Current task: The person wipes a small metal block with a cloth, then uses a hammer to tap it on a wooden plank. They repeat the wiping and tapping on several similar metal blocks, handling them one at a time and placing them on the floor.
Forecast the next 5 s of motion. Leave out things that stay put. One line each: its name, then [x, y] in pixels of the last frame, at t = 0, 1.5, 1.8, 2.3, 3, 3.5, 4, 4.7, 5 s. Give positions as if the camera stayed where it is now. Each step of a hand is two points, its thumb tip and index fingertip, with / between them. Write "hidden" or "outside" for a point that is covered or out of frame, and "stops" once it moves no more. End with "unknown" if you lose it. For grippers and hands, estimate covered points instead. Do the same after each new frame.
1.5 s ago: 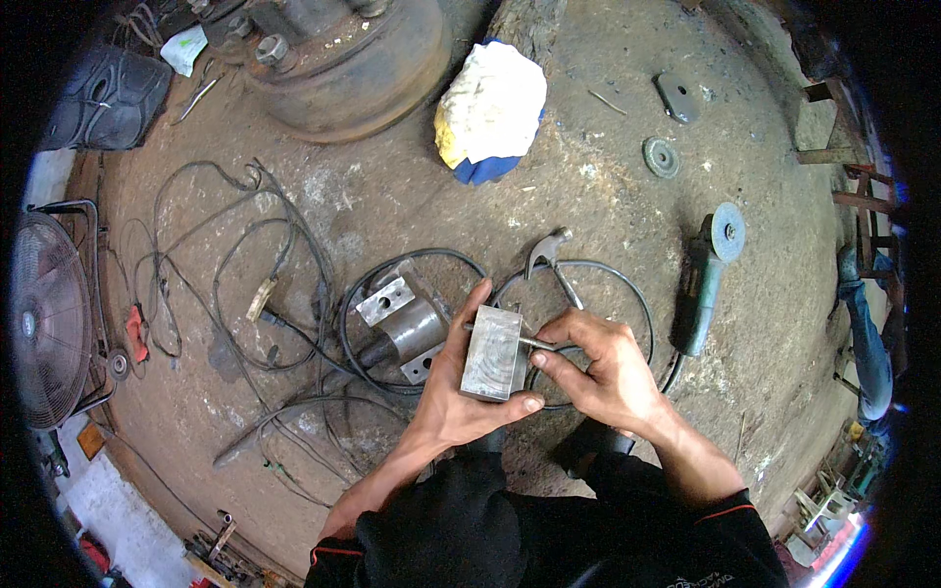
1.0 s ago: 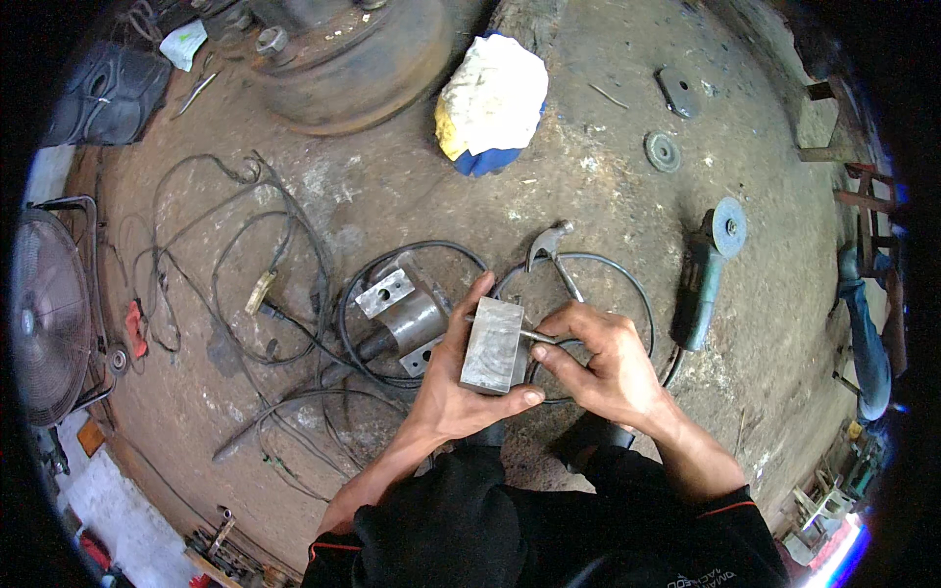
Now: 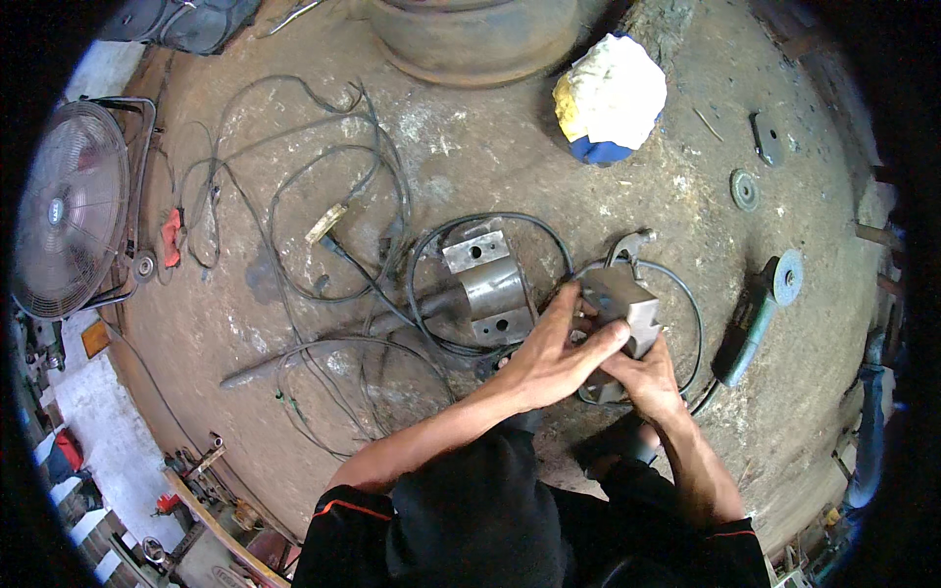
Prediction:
steel half-clamp block with holes: [617, 323] [586, 333] [592, 319] [598, 313] [596, 317] [570, 331] [589, 286] [595, 131] [608, 124]
claw hammer: [634, 262] [646, 271] [686, 324] [692, 356] [650, 322] [678, 260] [710, 230] stops
left hand: [624, 334]/[595, 291] [599, 317]/[594, 294] [601, 303]/[594, 276] [600, 297]/[595, 269] [600, 299]/[592, 271] [593, 315]/[587, 288] [647, 268]/[606, 226] [655, 118]/[630, 100] [630, 121]/[629, 75]
right hand: [592, 357]/[615, 315] [651, 304]/[658, 289] [677, 367]/[687, 327] [649, 393]/[656, 357] [646, 372]/[656, 336] [673, 299]/[683, 282] [629, 293]/[639, 234] [627, 117]/[624, 137] [588, 304]/[604, 287]

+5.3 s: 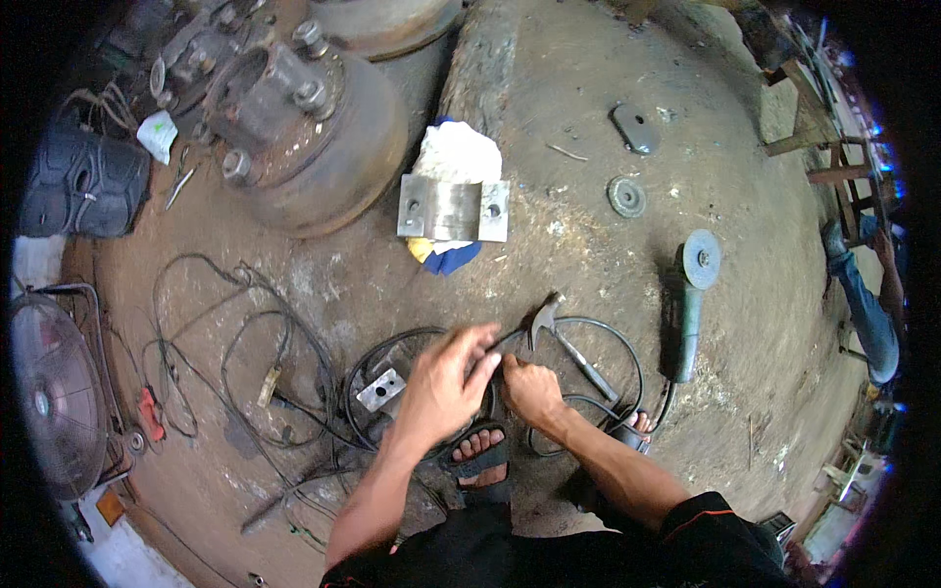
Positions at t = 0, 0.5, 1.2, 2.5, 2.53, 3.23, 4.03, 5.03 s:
claw hammer: [566, 345] [566, 345] [559, 337] [531, 176] [529, 164] [519, 181] [532, 326] [530, 336]
dark metal punch: [505, 382] [505, 369] [456, 162] [491, 178] [492, 172] [493, 269] [491, 351] [478, 367]
left hand: [490, 356]/[488, 326] [505, 388]/[497, 372] [472, 179]/[474, 171] [492, 187]/[485, 181] [492, 185]/[486, 180] [491, 192]/[486, 183] [492, 359]/[482, 339] [484, 251]/[483, 180]
right hand: [509, 381]/[512, 369] [512, 370]/[517, 350] [582, 368]/[586, 349] [589, 254]/[565, 184] [587, 252]/[563, 184] [576, 265]/[550, 198] [556, 332]/[561, 312] [548, 325]/[521, 303]

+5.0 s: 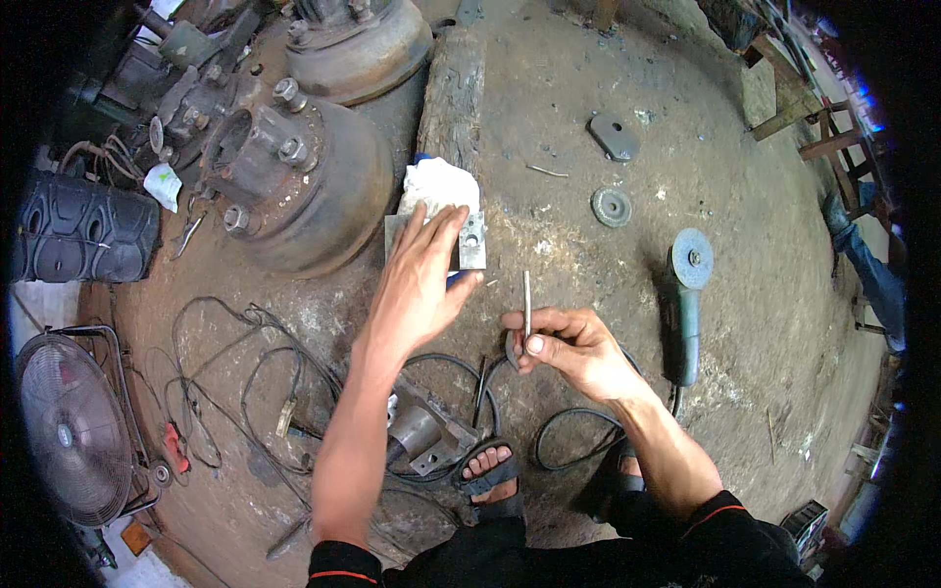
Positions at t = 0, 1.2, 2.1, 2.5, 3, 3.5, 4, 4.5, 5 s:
steel half-clamp block with holes: [441, 240] [393, 449] [412, 443] stops
claw hammer: [518, 350] [518, 350] [518, 350] [518, 350] [518, 350] [518, 350] [574, 349] [562, 254] [487, 237]
white, yellow and blue cloth: [440, 198] [440, 198] [440, 198] [434, 227] [499, 337] [530, 367] stops
shiny metal pin: [528, 304] [541, 325] [516, 314] [425, 257] [448, 299] [479, 353] [434, 239] [447, 230] [449, 232]
left hand: [468, 279]/[459, 212] [398, 459]/[406, 402] [405, 447]/[444, 428] [383, 461]/[426, 428] [428, 488]/[415, 428] [477, 369]/[480, 349] [414, 254]/[410, 246] [433, 248]/[425, 244] [436, 251]/[429, 251]
right hand: [530, 343]/[504, 324] [544, 356]/[525, 344] [502, 345]/[505, 344] [448, 265]/[440, 248] [533, 395]/[541, 385] [484, 387]/[489, 372] [588, 366]/[582, 346] [585, 314]/[589, 288] [514, 308]/[496, 261]

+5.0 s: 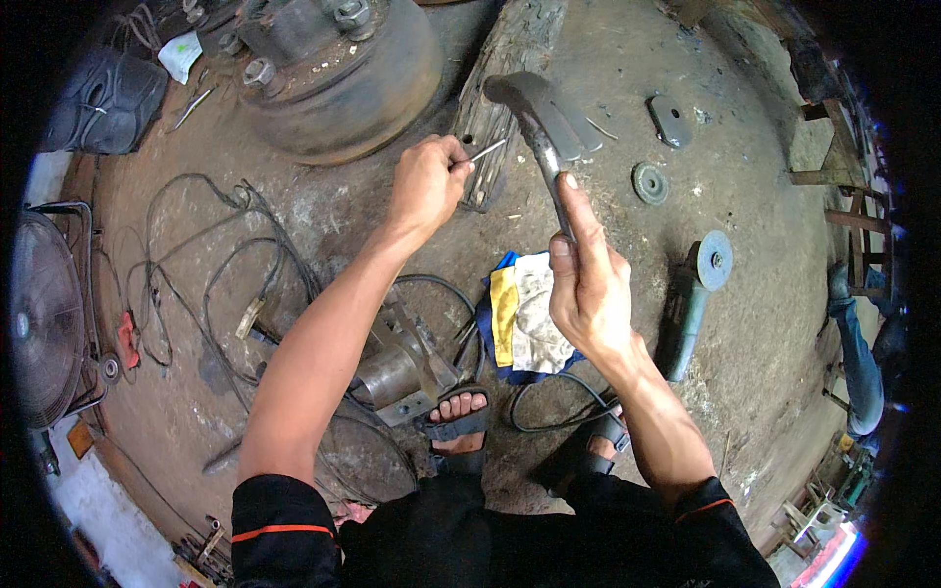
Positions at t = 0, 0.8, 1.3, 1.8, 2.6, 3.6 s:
claw hammer: [550, 159] [540, 158] [543, 160] [530, 164] [544, 166] [536, 186]
shiny metal pin: [487, 151] [490, 152] [496, 154] [488, 161] [501, 161] [499, 167]
left hand: [467, 166]/[459, 165] [473, 166]/[463, 164] [477, 169]/[469, 167] [470, 173]/[460, 172] [479, 180]/[470, 175] [490, 181]/[478, 179]
right hand: [553, 243]/[557, 184] [548, 228]/[549, 164] [552, 232]/[552, 175] [543, 244]/[548, 183] [559, 236]/[564, 177] [553, 243]/[552, 184]

